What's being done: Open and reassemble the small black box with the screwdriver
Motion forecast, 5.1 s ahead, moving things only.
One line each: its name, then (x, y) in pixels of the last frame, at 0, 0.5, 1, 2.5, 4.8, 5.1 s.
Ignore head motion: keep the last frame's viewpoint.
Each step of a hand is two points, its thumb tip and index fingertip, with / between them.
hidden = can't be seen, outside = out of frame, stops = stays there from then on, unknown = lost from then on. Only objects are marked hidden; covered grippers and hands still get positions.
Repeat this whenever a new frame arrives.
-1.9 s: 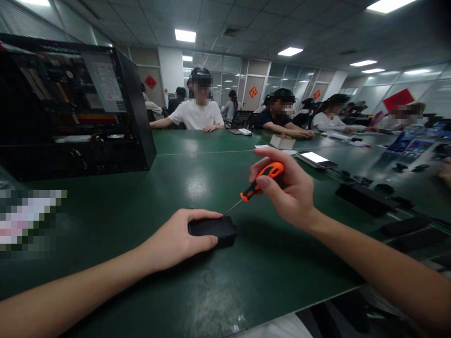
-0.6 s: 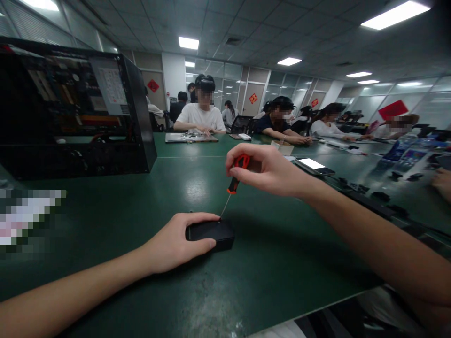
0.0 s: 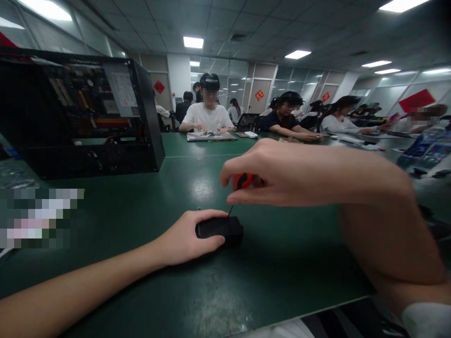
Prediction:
orange and black screwdriver: (238, 189) (240, 203) (240, 199) (225, 204) hidden (253, 194)
left hand: (224, 241)/(231, 219) (223, 246)/(232, 223) (224, 245)/(233, 222) (219, 233)/(227, 239) (225, 239)/(225, 223) (227, 239)/(225, 221)
right hand: (237, 198)/(235, 199) (243, 216)/(248, 215) (244, 204)/(242, 208) (220, 203)/(196, 213) unknown

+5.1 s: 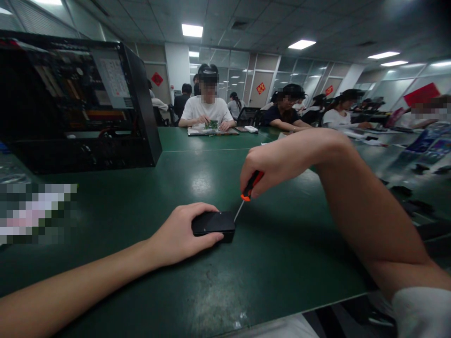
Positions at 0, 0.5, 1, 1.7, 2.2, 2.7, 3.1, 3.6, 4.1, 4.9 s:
orange and black screwdriver: (249, 190) (255, 177) (253, 171) (237, 188) (236, 209) (235, 206) (234, 208) (234, 209) (234, 202) (218, 227)
black box base with green circuit board: (214, 234) (214, 235) (212, 233) (212, 229) (207, 230) (215, 236) (214, 235) (213, 236) (212, 230) (228, 208)
flat black box lid: (213, 222) (212, 221) (209, 215) (210, 213) (205, 216) (212, 221) (212, 221) (211, 222) (193, 196) (193, 199)
left hand: (221, 236)/(220, 217) (220, 231)/(220, 216) (216, 221)/(215, 209) (217, 222)/(216, 210) (201, 230)/(202, 214) (207, 236)/(211, 216) (208, 235)/(212, 216) (208, 232)/(211, 215) (191, 192)/(192, 213) (196, 200)/(197, 202)
right hand: (254, 198)/(246, 200) (260, 184)/(249, 186) (256, 180)/(248, 181) (241, 197)/(238, 198) (236, 215)/(230, 211) (238, 211)/(229, 205) (238, 214)/(225, 206) (240, 217)/(226, 208) (236, 207)/(229, 200) (231, 219)/(220, 193)

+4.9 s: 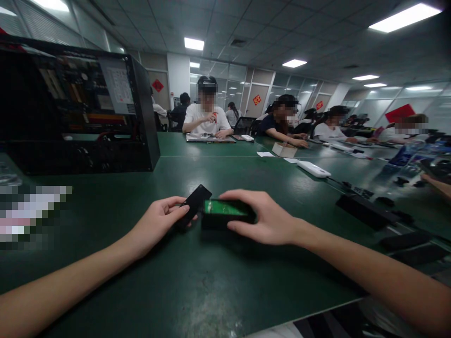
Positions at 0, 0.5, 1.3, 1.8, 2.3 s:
orange and black screwdriver: (216, 234) (200, 258) stops
black box base with green circuit board: (227, 214) (314, 168) (320, 185) stops
flat black box lid: (192, 205) (196, 211) (205, 228) (209, 239) (323, 169)
left hand: (195, 206)/(196, 208) (196, 211)/(193, 209) (199, 228)/(201, 228) (199, 244)/(212, 239) (197, 242)/(214, 241)
right hand: (229, 225)/(219, 200) (312, 167)/(320, 159) (253, 175)/(244, 178) (221, 255)/(225, 244) (318, 173)/(321, 169)

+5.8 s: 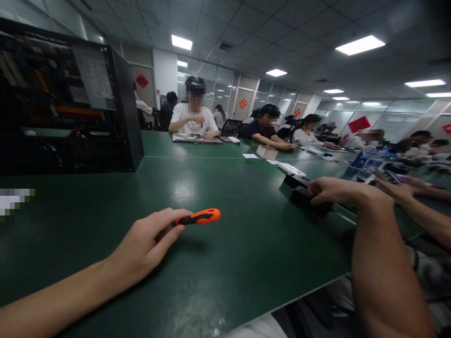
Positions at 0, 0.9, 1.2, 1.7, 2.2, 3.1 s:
orange and black screwdriver: (185, 221) (188, 204) (226, 190) (227, 200) (220, 197) (216, 196)
small closed black box: (311, 201) (204, 235) stops
left hand: (180, 227)/(191, 216) (176, 219)/(186, 203) (188, 228)/(197, 224) (189, 227)/(200, 220) (194, 244)/(203, 224) (198, 242)/(203, 223)
right hand: (312, 200)/(313, 197) (194, 208)/(194, 204) (228, 181)/(227, 187) (228, 196)/(227, 200) (221, 190)/(217, 190) (225, 189)/(210, 192)

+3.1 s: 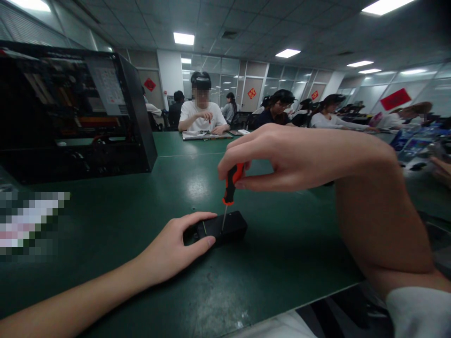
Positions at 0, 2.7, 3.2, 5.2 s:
orange and black screwdriver: (230, 191) hidden (245, 198) hidden

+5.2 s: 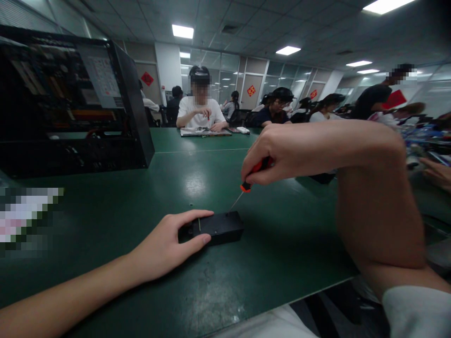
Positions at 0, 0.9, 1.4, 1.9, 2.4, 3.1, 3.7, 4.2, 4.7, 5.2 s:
orange and black screwdriver: hidden hidden hidden hidden (241, 174) (236, 176) (231, 179) (235, 178) (233, 191) (227, 198)

